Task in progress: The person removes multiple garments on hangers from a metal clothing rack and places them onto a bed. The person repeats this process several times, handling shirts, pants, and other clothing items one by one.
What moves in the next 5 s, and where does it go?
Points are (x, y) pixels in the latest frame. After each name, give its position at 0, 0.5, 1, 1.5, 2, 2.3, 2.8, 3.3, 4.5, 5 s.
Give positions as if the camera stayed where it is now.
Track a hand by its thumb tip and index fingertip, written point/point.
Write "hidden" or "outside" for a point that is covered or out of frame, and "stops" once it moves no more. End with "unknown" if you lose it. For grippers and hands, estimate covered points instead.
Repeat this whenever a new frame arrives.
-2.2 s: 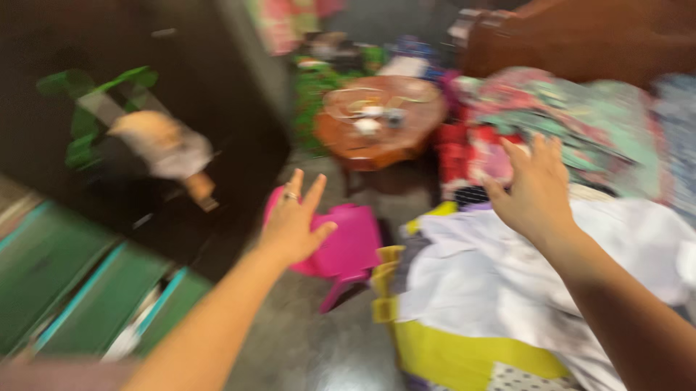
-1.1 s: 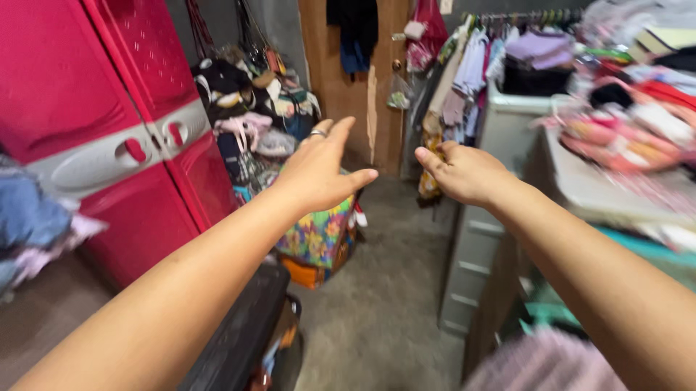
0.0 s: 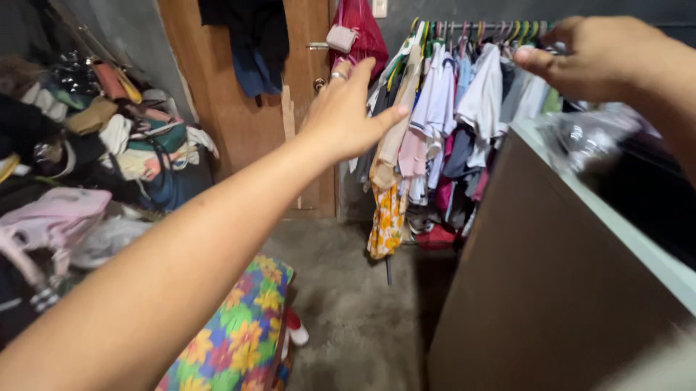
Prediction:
black and turquoise shirt: hidden hidden hidden (602, 49) (602, 49) (602, 49) (602, 49) (616, 59) (625, 64) (643, 73)
green and white polo shirt: hidden (619, 60) (619, 60) (619, 60) (619, 60) (619, 60) (619, 60) (634, 56) (650, 56) (687, 67)
left hand: (400, 112)/(365, 59) (389, 52)/(370, 22) (457, 27)/(452, 1) (496, 48)/(503, 30) (537, 37)/(533, 41) (571, 24)/outside (603, 37)/(619, 19) (591, 42)/(602, 26) (607, 35)/(616, 29) outside/(695, 34)
right hand: (525, 59)/(562, 45) (453, 42)/(477, 47) (517, 18)/(542, 20) (548, 15)/(570, 22) (601, 23)/(618, 36) (626, 28)/(652, 35) (605, 58)/(637, 53) (616, 61)/(627, 61) (621, 59)/(626, 61) (661, 67)/(678, 62)

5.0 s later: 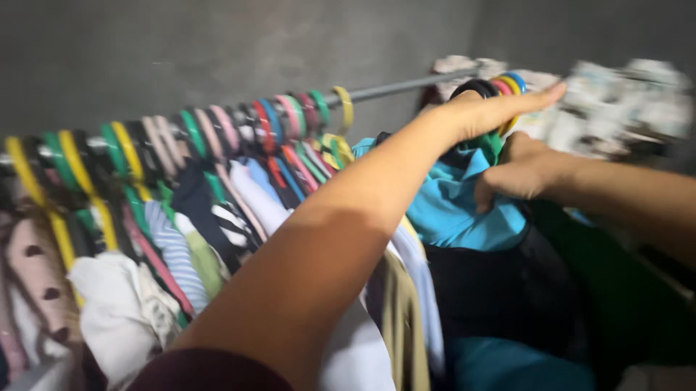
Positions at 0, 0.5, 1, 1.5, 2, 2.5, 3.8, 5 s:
black and turquoise shirt: (489, 266) outside hidden hidden hidden hidden hidden hidden
green and white polo shirt: (620, 293) outside hidden hidden hidden hidden hidden hidden
left hand: (560, 93)/(508, 122) outside unknown
right hand: (484, 201)/(495, 176) outside unknown

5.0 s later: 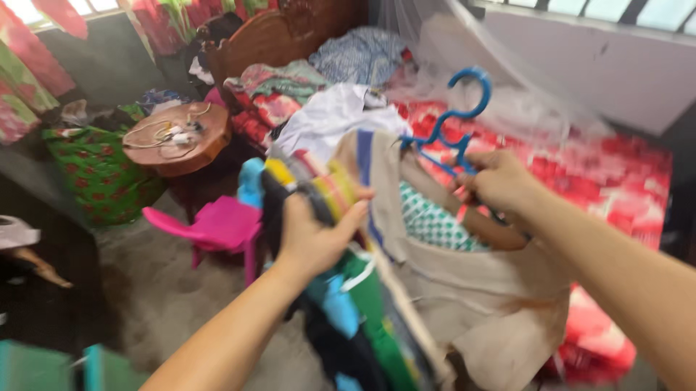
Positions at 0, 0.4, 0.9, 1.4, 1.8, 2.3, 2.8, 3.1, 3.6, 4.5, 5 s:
black and turquoise shirt: (321, 310) (361, 203) (398, 127) (438, 117) (442, 116) (428, 111) (440, 123) (439, 125) (456, 101) (440, 175) (437, 171)
green and white polo shirt: (375, 320) (401, 204) (432, 133) (472, 124) (479, 124) (450, 124) (474, 132) (478, 136) (493, 115) (484, 168) (481, 169)
beige garment with blue trim: (478, 272) (451, 193) (458, 158) (518, 103) stops
beige printed T-shirt: (413, 320) (439, 178) (460, 93) (493, 83) (491, 110) (466, 163) (479, 118) (479, 118) (479, 118) hidden hidden
maroon shirt: hidden (379, 75) (429, 16) (474, 26) (485, 32) (481, 57) (474, 75) (472, 81) (487, 89) (497, 88) (497, 88)
dark gray shirt: hidden (353, 79) (418, 22) (474, 23) (494, 20) (460, 44) (489, 26) (495, 27) (511, 21) (486, 77) (480, 87)
light gray shirt: hidden hidden hidden hidden hidden hidden hidden hidden hidden (516, 108) (496, 98)
yellow T-shirt: (281, 174) (307, 134) (358, 86) (406, 82) (419, 87) (414, 80) (417, 92) (421, 96) (444, 80) (485, 169) (480, 167)
left hand: (362, 205)/(364, 193) (369, 140)/(368, 133) (409, 99)/(406, 95) (446, 95)/(443, 93) (460, 105)/(458, 102) (435, 108)/(435, 109) (456, 112)/(452, 113) (461, 118)/(457, 117) (482, 100)/(478, 96) (460, 144)/(462, 136) (458, 145)/(463, 138)
right hand: (462, 179)/(448, 166) (450, 149)/(438, 139) (465, 114)/(457, 112) (447, 133)/(438, 140) (449, 148)/(444, 155) (477, 150)/(473, 157) (450, 155)/(440, 154) (445, 157)/(436, 163) (474, 135)/(464, 140) (477, 165)/(472, 159) (472, 164)/(478, 169)

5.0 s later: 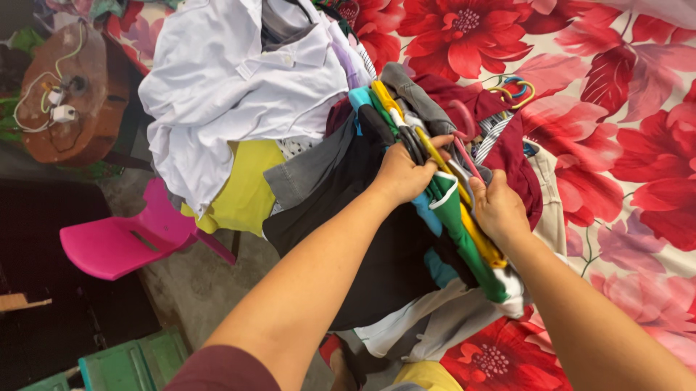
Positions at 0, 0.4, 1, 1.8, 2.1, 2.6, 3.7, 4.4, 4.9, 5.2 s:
black and turquoise shirt: (364, 244) (361, 242) (381, 240) (364, 254) (361, 255) (355, 256) (364, 260) (359, 252) (420, 216) (414, 218)
green and white polo shirt: (465, 239) (454, 245) (474, 229) (434, 246) (431, 249) (426, 229) (441, 214) (544, 244) stops
dark gray shirt: (430, 114) (473, 120) (487, 86) stops
light gray shirt: (468, 195) (474, 201) (483, 186) (492, 211) (428, 333) stops
yellow T-shirt: (473, 223) (468, 227) (495, 232) (457, 227) (460, 235) (464, 170) (485, 171) (485, 171) hidden hidden
left hand: (434, 160)/(451, 141) (434, 179)/(442, 147) (459, 124)/(452, 92) (407, 157)/(423, 132) (416, 162)/(427, 140) (405, 172)/(402, 178) (406, 164)/(406, 155) (411, 140)/(406, 122) (416, 155)/(409, 133) (386, 152)/(364, 119)
right hand: (474, 181)/(491, 185) (518, 162)/(545, 142) (473, 156)/(473, 161) (490, 158)/(485, 147) (435, 211)/(426, 202) (524, 179)/(529, 169) (465, 238)/(451, 211) (397, 253)/(413, 215) (549, 169)/(579, 153) (554, 132)/(581, 108)

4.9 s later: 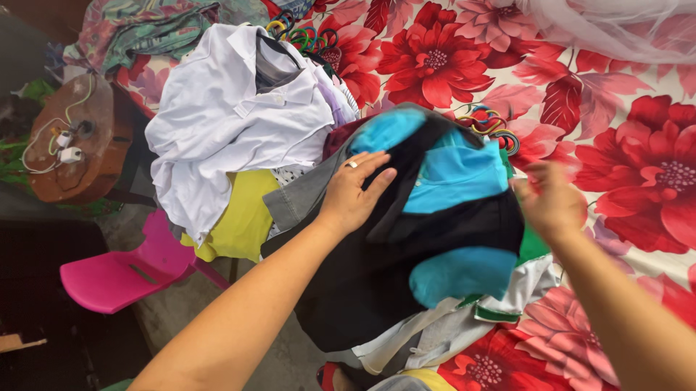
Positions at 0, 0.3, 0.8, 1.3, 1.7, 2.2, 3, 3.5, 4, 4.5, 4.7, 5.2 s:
left hand: (391, 175)/(385, 157) (367, 174)/(347, 147) (211, 212)/(164, 179) outside unknown
right hand: (511, 182)/(535, 167) (510, 150)/(530, 129) (306, 193)/(309, 130) outside unknown

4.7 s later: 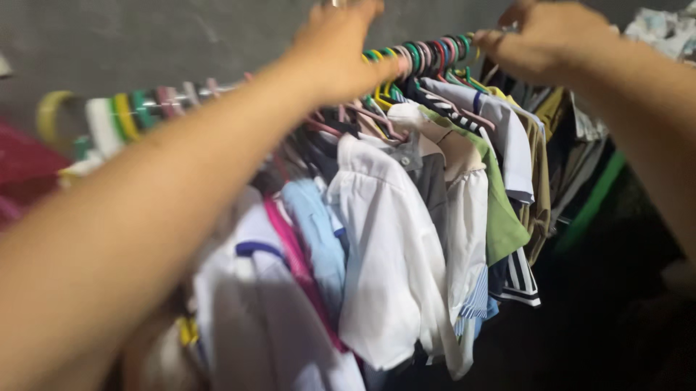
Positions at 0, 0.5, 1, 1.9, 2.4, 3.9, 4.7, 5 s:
bunch of clothes with lavender shirt: (535, 179) (535, 179) (495, 142) (496, 142) (536, 130) outside outside hidden
left hand: (403, 75)/(378, 11) (452, 34)/(456, 3) (462, 53)/(461, 35) (433, 55)/(433, 49) (439, 51)/(439, 49) outside unknown
right hand: (480, 42)/(510, 28) (495, 67)/(520, 50) (441, 94)/(460, 96) (455, 94)/(459, 92) (479, 69)/(488, 61) (660, 300)/outside unknown

